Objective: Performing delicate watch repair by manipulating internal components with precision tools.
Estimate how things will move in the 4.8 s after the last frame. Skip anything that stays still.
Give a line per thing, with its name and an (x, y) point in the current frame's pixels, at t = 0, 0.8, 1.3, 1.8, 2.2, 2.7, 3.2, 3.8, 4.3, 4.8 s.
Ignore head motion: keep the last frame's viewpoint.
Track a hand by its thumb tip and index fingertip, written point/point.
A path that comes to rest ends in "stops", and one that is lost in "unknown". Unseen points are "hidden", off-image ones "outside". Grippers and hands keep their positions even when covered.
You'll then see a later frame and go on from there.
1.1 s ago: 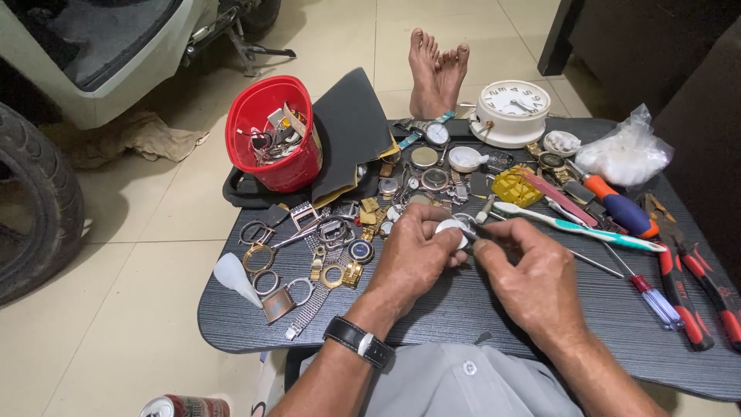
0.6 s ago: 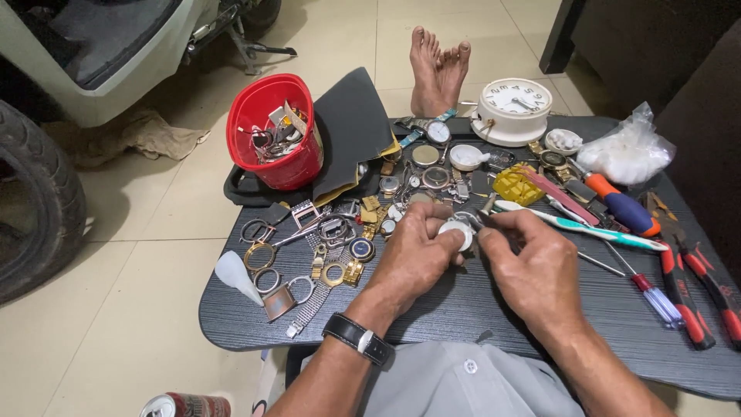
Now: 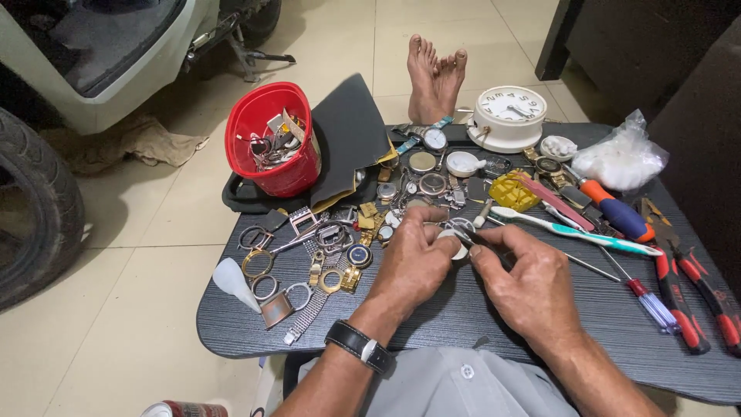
round white watch part: (454, 243) (453, 244) (455, 243) (451, 238) (452, 239) (448, 235) (441, 229) (447, 232) stops
small dark metal blade tool: (477, 240) (495, 228) (479, 237) (478, 237) (476, 234) (474, 236) (500, 219) (472, 232) stops
left hand: (450, 246)/(442, 218) (447, 246)/(445, 218) (456, 247)/(449, 220) (452, 245)/(445, 218) (454, 245)/(447, 218) (449, 242)/(441, 215) (448, 234)/(441, 217) stops
right hand: (477, 253)/(474, 241) (490, 242)/(494, 228) (482, 252)/(483, 234) (480, 252)/(478, 238) (480, 246)/(479, 234) (478, 251)/(476, 238) (500, 235)/(500, 232) (472, 246)/(475, 246) stops

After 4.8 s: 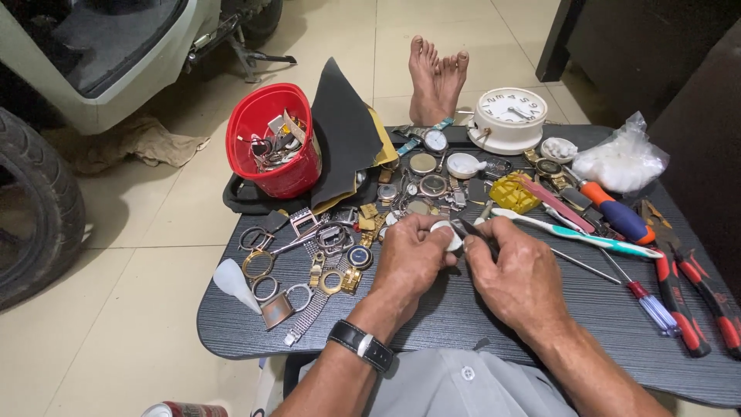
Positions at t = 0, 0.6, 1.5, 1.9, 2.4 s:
round white watch part: (446, 235) (451, 236) (456, 251) (460, 249) (458, 234)
small dark metal blade tool: (472, 232) (473, 228) (475, 232) (485, 223) (484, 227)
left hand: (446, 233)/(445, 225) (452, 240)/(445, 218) (456, 255)/(447, 216) (457, 250)/(447, 214) (458, 233)/(448, 222)
right hand: (471, 242)/(472, 244) (475, 240)/(476, 240) (474, 247)/(472, 242) (486, 237)/(483, 232) (483, 240)/(485, 239)

